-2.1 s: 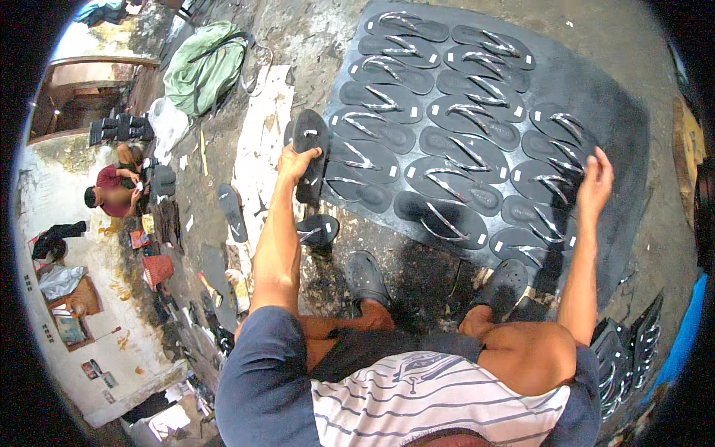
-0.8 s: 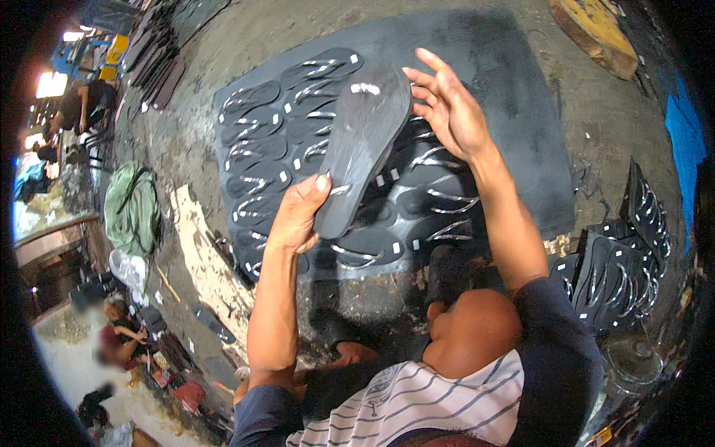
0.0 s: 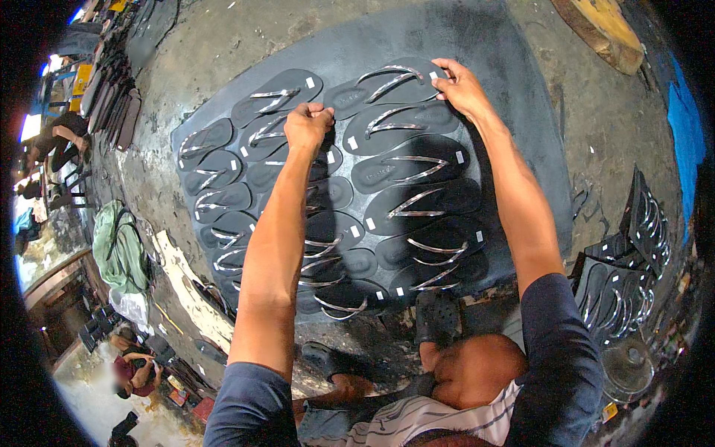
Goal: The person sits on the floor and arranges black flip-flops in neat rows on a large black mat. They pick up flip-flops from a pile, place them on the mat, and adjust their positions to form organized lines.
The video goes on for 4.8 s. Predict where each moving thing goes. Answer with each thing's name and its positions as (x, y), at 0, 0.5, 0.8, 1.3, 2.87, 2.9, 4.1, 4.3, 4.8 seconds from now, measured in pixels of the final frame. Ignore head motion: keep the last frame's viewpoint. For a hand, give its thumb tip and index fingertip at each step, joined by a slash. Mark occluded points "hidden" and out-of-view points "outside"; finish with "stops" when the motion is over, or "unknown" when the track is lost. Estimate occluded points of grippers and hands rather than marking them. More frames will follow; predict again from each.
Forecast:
black flip-flop: (212, 298) (212, 298) (212, 298) (212, 298) (287, 264) (287, 263) (395, 42) (373, 43) (360, 57)
left hand: (337, 107)/(325, 108) (272, 190)/(255, 178) (219, 295)/(220, 299) (242, 341)/(232, 333) (270, 278)/(248, 245) (274, 275)/(250, 240) (295, 74)/(291, 72) (317, 67)/(314, 67) (312, 80)/(305, 81)
right hand: (434, 81)/(434, 62) (484, 120)/(488, 109) (484, 123)/(485, 110) (515, 115)/(515, 93) (286, 276)/(277, 247) (288, 272)/(281, 243) (449, 47)/(462, 25) (428, 38)/(438, 20) (411, 48)/(417, 30)

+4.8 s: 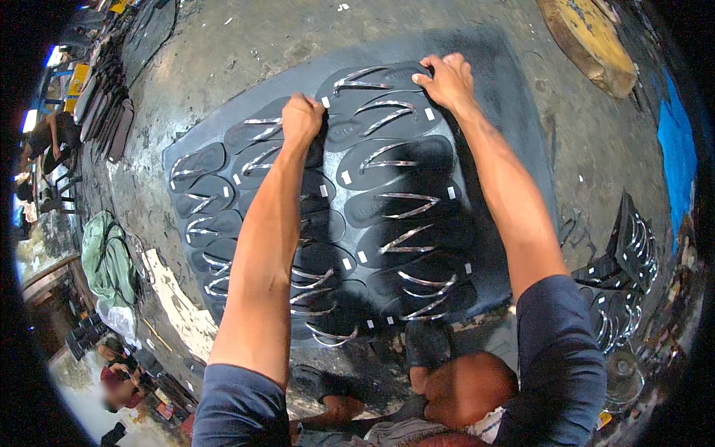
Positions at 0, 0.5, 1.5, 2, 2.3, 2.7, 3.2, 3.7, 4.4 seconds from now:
black flip-flop: hidden hidden (203, 350) (206, 340) (203, 347) (197, 348) (233, 316) (384, 186) (382, 223)
black flip-flop: (199, 369) (199, 369) (199, 369) (205, 357) (207, 359) (215, 344) stops
large black mat: (363, 184) (363, 184) (363, 184) (363, 184) (363, 184) (370, 170) (366, 174) (317, 173) (317, 173)
left hand: (323, 102)/(316, 102) (283, 208)/(279, 184) (218, 367)/(217, 372) (216, 370)/(222, 364) (229, 360)/(219, 359) (211, 360)/(213, 356) (164, 331)/(145, 320) (350, 303)/(360, 265) (378, 318)/(406, 288)
right hand: (425, 79)/(432, 61) (452, 140)/(452, 121) (297, 145)/(277, 116) (307, 187)/(284, 161) (405, 242)/(392, 211) (475, 269)/(487, 250) (442, 250)/(447, 242) (380, 331)/(409, 278) (417, 341)/(417, 336)

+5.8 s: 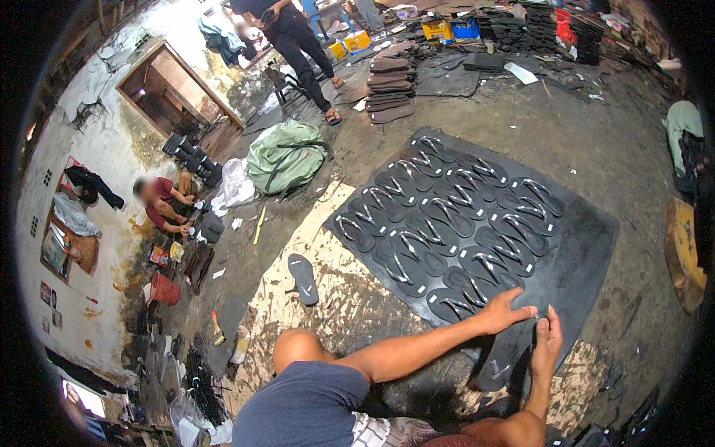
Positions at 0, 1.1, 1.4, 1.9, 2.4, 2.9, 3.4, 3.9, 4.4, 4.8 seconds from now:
black flip-flop: (505, 352) (551, 337) (518, 359) stops
black flip-flop: (303, 279) (303, 279) (303, 279) (303, 279) (303, 279) (303, 279) (420, 234) (541, 325) stops
left hand: (535, 314)/(527, 296) (511, 323)/(508, 323) (487, 336)/(483, 331) (487, 335)/(482, 334) (502, 345)/(510, 334) (352, 262)/(334, 257) (399, 257)/(399, 252) (510, 301)/(509, 297) (508, 307)/(504, 303) (506, 310)/(502, 303)
right hand: (543, 320)/(546, 306) (582, 353)/(591, 346) (545, 374)/(552, 368) (539, 379)/(547, 373) (554, 354)/(567, 347) (563, 363)/(576, 355) (553, 321)/(567, 305) (564, 345)/(576, 336) (554, 357)/(560, 349) (550, 359)/(565, 354)

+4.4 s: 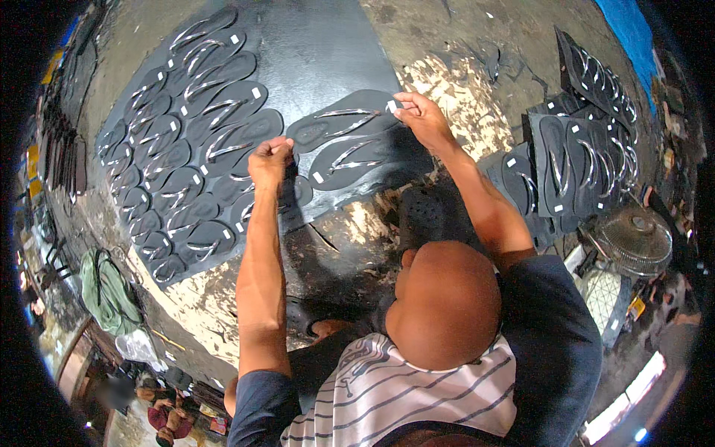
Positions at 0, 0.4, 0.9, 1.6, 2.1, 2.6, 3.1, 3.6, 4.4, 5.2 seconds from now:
black flip-flop: (341, 121) (344, 119) outside stops
left hand: (293, 140)/(287, 140) (297, 141)/(286, 142) (214, 244)/(221, 251) (317, 290)/(325, 279) outside outside (165, 431)/(173, 421) (112, 398)/(123, 390) (64, 346)/(74, 340) unknown
right hand: (398, 113)/(396, 98) (398, 115)/(408, 94) (417, 84)/(413, 91) (364, 91)/(351, 54) (426, 446)/(431, 439) outside/(320, 439) (144, 392)/(152, 374) (68, 273)/(89, 258) unknown

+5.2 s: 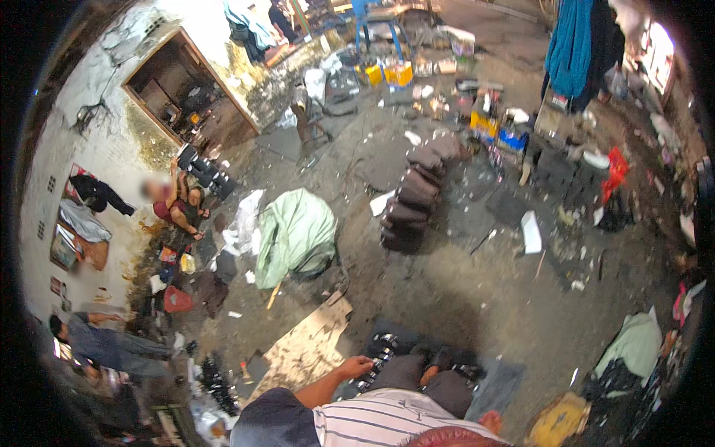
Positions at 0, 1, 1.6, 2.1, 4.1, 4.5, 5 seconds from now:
left hand: (373, 365)/(372, 365) (381, 383)/(380, 380) (368, 400)/(369, 397) (349, 420)/(348, 417) (433, 420)/(431, 417) (451, 414)/(448, 411) (445, 408)/(443, 405)
right hand: (490, 410)/(487, 412) (462, 394)/(460, 395) (458, 436)/(457, 435) outside (562, 424)/(559, 423) (572, 381)/(569, 379) (559, 376)/(557, 376)

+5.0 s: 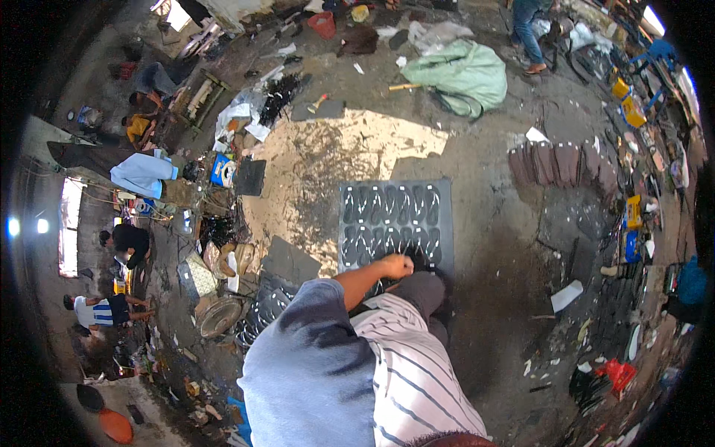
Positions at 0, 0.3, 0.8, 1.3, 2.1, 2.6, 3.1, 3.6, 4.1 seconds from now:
left hand: (410, 272)/(410, 270) (391, 259)/(392, 255) (342, 278)/(345, 277) (335, 280)/(338, 277) (338, 321)/(343, 314) (283, 313)/(287, 308) (252, 276)/(258, 278) (247, 221)/(252, 225) (236, 167)/(241, 174)
right hand: (460, 379)/(458, 377) (415, 386)/(414, 385) (367, 395)/(368, 393) (314, 390)/(316, 388) (339, 397)/(335, 397) (403, 385)/(401, 384) (357, 272)/(359, 273) (321, 208)/(327, 211) (298, 198)/(300, 200)

